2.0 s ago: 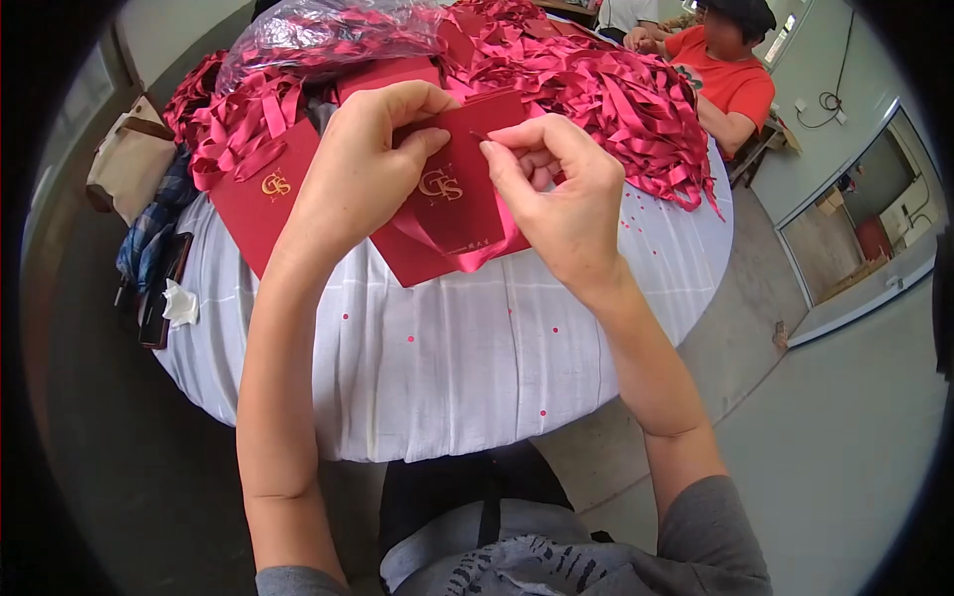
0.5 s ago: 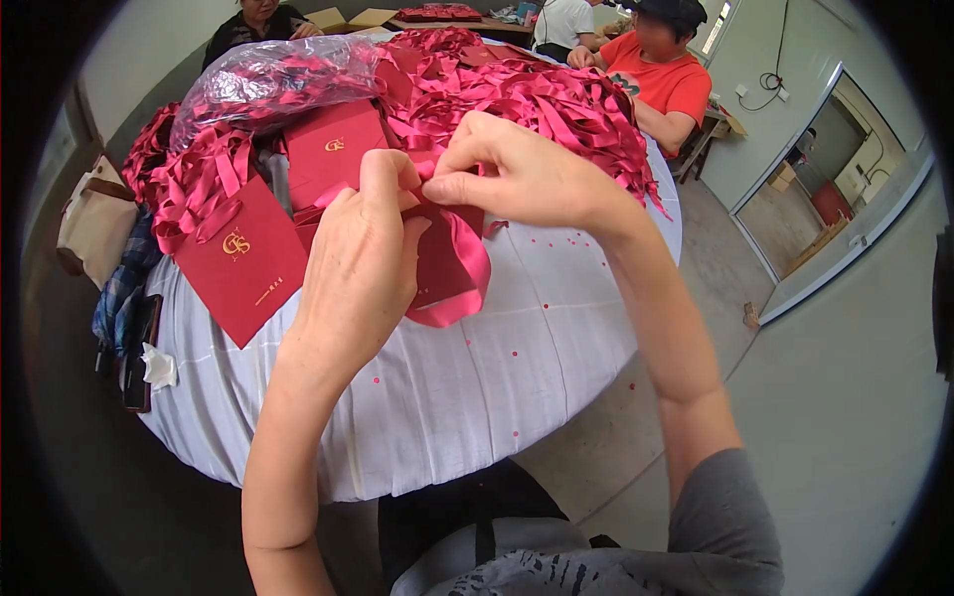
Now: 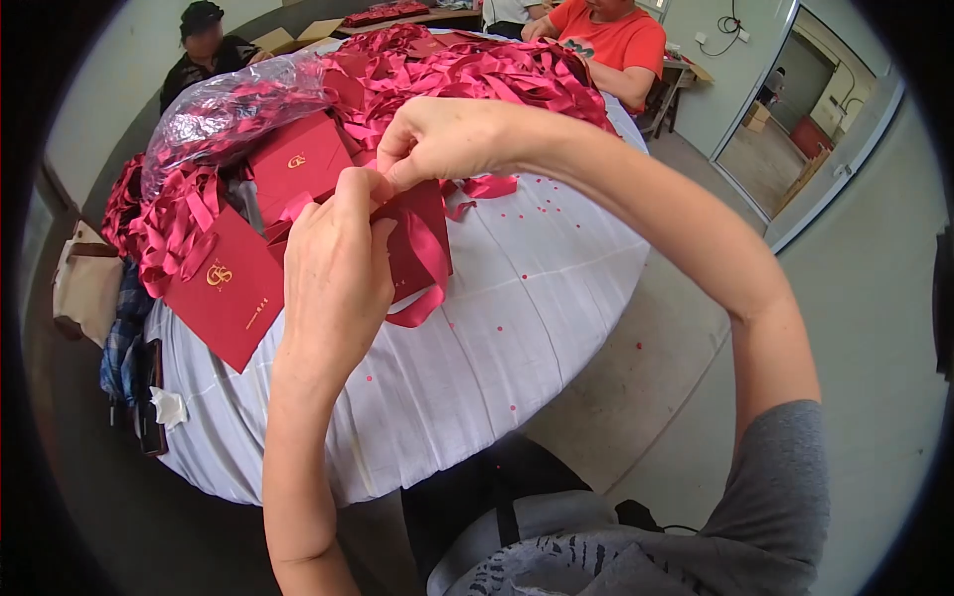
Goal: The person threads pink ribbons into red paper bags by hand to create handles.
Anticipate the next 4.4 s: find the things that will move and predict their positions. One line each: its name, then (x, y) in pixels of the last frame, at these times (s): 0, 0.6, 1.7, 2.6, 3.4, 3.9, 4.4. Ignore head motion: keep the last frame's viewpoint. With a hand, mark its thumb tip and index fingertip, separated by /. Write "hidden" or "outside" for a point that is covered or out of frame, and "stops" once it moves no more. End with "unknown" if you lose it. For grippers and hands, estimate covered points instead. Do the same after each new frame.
red paper bag with gold logo: (410, 246) (409, 244) (415, 240) (415, 240) (422, 238) (429, 237) (429, 246)
pink satin ribbon: (428, 261) (425, 266) (380, 166) (379, 173) (383, 133) (389, 146) (401, 142)
left hand: (380, 221)/(377, 195) (373, 226)/(368, 187) (371, 224)/(375, 192) (389, 221)/(381, 200) (407, 225)/(392, 216) (422, 230)/(408, 226) (407, 224)/(393, 223)
right hand: (385, 199)/(403, 203) (396, 188)/(415, 169) (359, 79)/(360, 89) (374, 168)/(371, 195) (391, 108)/(370, 103) (404, 74)/(368, 102) (387, 94)/(368, 105)

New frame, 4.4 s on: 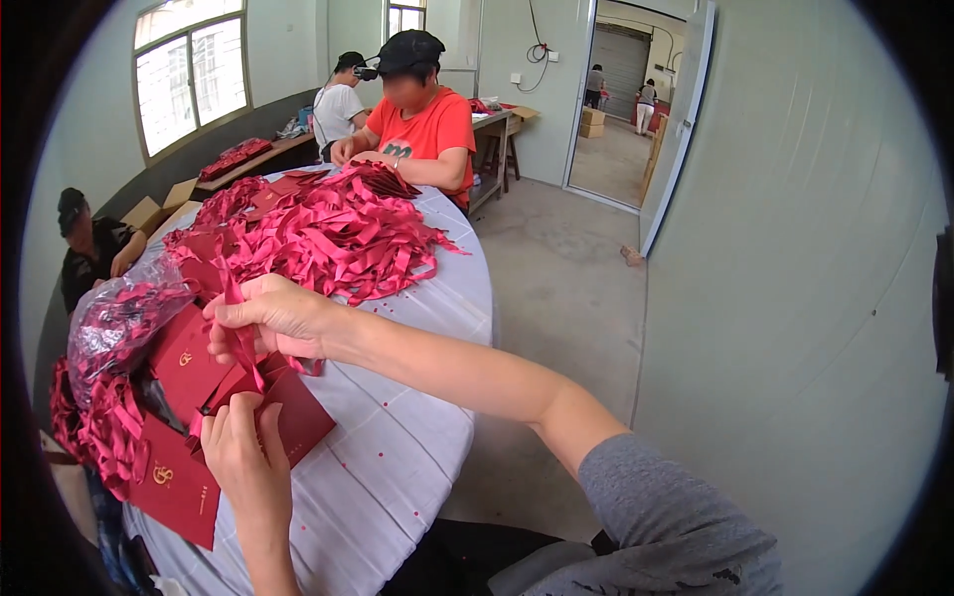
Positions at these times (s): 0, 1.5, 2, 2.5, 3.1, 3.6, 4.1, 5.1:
red paper bag with gold logo: (291, 417) (279, 444) (309, 462) (314, 479) (312, 476) (321, 468) stops
pink satin ribbon: (241, 340) (245, 415) (261, 423) (228, 439) (256, 456) (274, 445) (262, 445) (281, 436)
left hand: (268, 406)/(258, 409) (180, 448)/(205, 454) (220, 435)/(245, 437) (225, 437)/(249, 435) (257, 450)/(253, 429) (264, 451)/(260, 433) (270, 453)/(265, 438) (267, 462)/(256, 432)
right hand: (216, 306)/(209, 316) (231, 346)/(239, 366) (256, 368)/(283, 356) (264, 445)/(256, 441) (272, 441)/(252, 443) (242, 444)/(250, 435) (232, 442)/(231, 429) (264, 382)/(276, 404)

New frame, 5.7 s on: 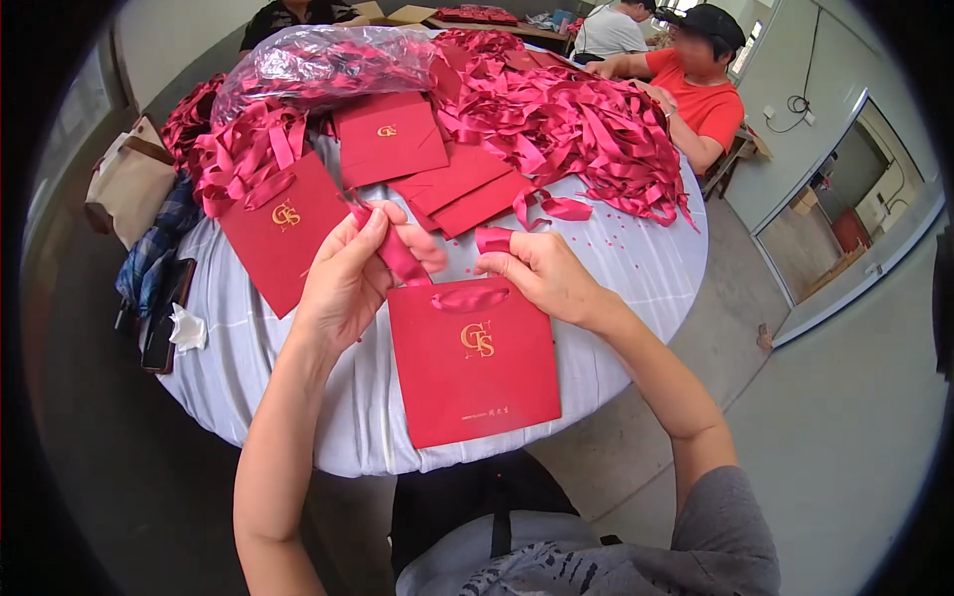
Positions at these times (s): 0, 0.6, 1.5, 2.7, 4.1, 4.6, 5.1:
red paper bag with gold logo: (475, 361) (494, 366) (287, 237) stops
pink satin ribbon: (465, 299) (469, 312) (279, 156) hidden hidden hidden hidden
red paper bag with gold logo: (452, 176) (452, 176) (452, 176) (463, 226) (554, 320) (504, 311) (462, 229)
pink satin ribbon: (558, 209) (558, 209) (558, 209) (558, 209) (558, 209) (558, 209) (533, 214)
left hand: (374, 208)/(399, 219) (407, 232)/(420, 250) (282, 208)/(255, 153) (392, 205)/(400, 183) (482, 330)/(509, 298) (397, 316)/(414, 300) (375, 221)/(381, 199)
right hand: (486, 260)/(485, 265) (515, 172)/(500, 188) (438, 168)/(450, 134) (523, 257)/(501, 226) (560, 334)/(566, 308) (583, 281)/(569, 265) (550, 246)/(556, 235)

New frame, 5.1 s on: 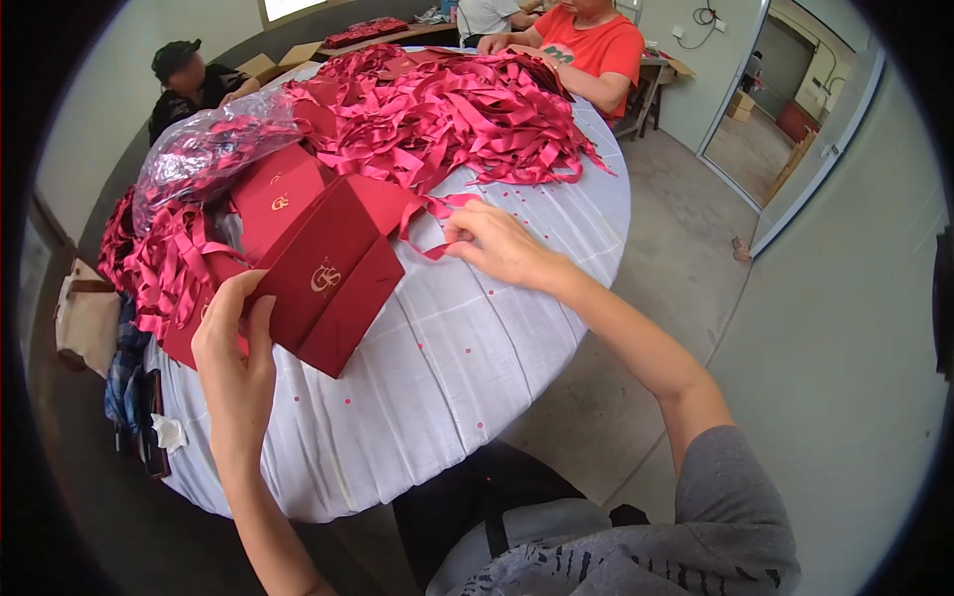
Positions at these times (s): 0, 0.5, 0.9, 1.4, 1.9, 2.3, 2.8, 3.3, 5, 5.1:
red paper bag with gold logo: (328, 277) (343, 279) (339, 302) (344, 306) (340, 309) (330, 263) (340, 286) (333, 318) (341, 307) (342, 305)
pink satin ribbon: (429, 221) (417, 298) (386, 321) (441, 321) (386, 276) (355, 305) (377, 289) (390, 348) (356, 293) (357, 293)
left hand: (257, 298)/(254, 277) (280, 292)/(279, 257) (292, 300)/(291, 259) (300, 302)/(296, 266) (302, 305)/(291, 274) (303, 325)/(294, 292) (297, 320)/(290, 284) (303, 325)/(285, 303) (307, 308)/(283, 288) (310, 307)/(283, 282)
right hand: (452, 247)/(456, 234) (408, 257)/(397, 237) (327, 257)/(320, 259) (319, 285)/(333, 281) (327, 292)/(336, 284) (324, 304)/(329, 292) (313, 296)/(311, 265) (312, 298)/(333, 293) (224, 215)/(237, 211) (230, 214)/(240, 209)

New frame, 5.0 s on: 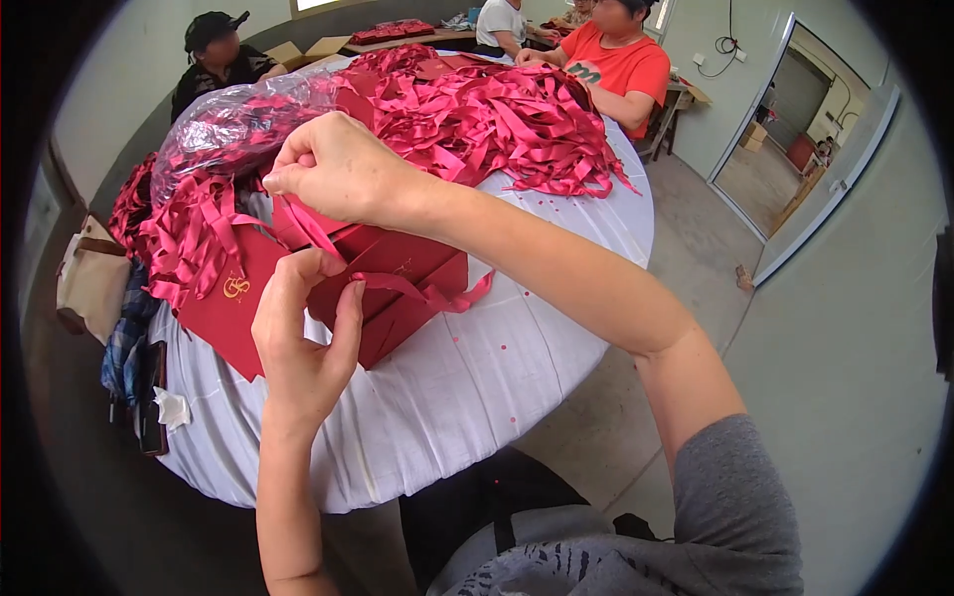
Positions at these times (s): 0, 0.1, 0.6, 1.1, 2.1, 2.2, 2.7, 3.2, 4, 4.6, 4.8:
red paper bag with gold logo: (391, 291) (392, 289) (396, 291) (387, 318) (396, 279) (397, 278) (405, 275) (411, 288) (426, 292) (443, 296) (435, 286)
pink satin ribbon: (391, 283) (392, 283) (410, 281) (325, 252) (442, 292) (448, 289) (488, 267) (446, 324) (481, 312) (483, 319) (473, 306)
left hand: (351, 289)/(332, 265) (355, 288)/(332, 259) (351, 280)/(345, 252) (347, 298)/(343, 283) (352, 256)/(338, 251) (355, 250)/(340, 246) (380, 226)/(374, 201) (394, 235)/(409, 205) (413, 244)/(428, 217) (426, 255)/(440, 225) (421, 256)/(435, 228)
right hand: (270, 184)/(282, 183) (277, 184)/(285, 181) (333, 235)/(357, 223) (320, 239)/(337, 238) (541, 326)/(537, 320) (564, 325)/(560, 318) (625, 285)/(615, 269) (480, 258)/(457, 282) (455, 256)/(456, 289) (455, 242)/(465, 276) (450, 252)/(465, 274)

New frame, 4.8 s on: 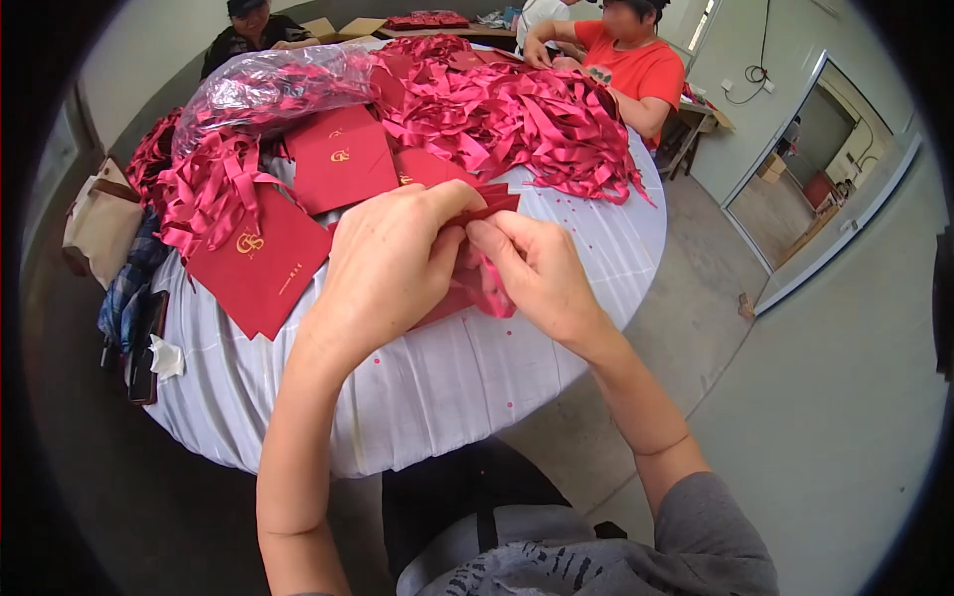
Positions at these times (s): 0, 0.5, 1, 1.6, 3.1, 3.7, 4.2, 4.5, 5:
red paper bag with gold logo: (455, 261) (471, 246) (473, 254) (462, 262) (421, 266) (420, 280) (424, 304) (432, 303) (427, 311)
pink satin ribbon: (489, 286) (498, 270) (502, 274) (465, 235) (413, 236) (414, 249) (400, 244) stops
left hand: (446, 229)/(463, 203) (453, 232)/(455, 181) (453, 235)/(454, 186) (443, 232)/(441, 205) (313, 198)/(314, 206) (380, 179)/(373, 185) (342, 198)/(338, 214) (354, 203)/(363, 213) (352, 215)/(352, 229)
right hand: (474, 229)/(484, 254) (485, 188)/(495, 178) (467, 216)/(482, 203) (461, 94)/(447, 107) (437, 167)/(431, 184) (438, 183)/(456, 205) (452, 182)/(462, 204) (442, 191)/(430, 209) (430, 216)/(430, 223)

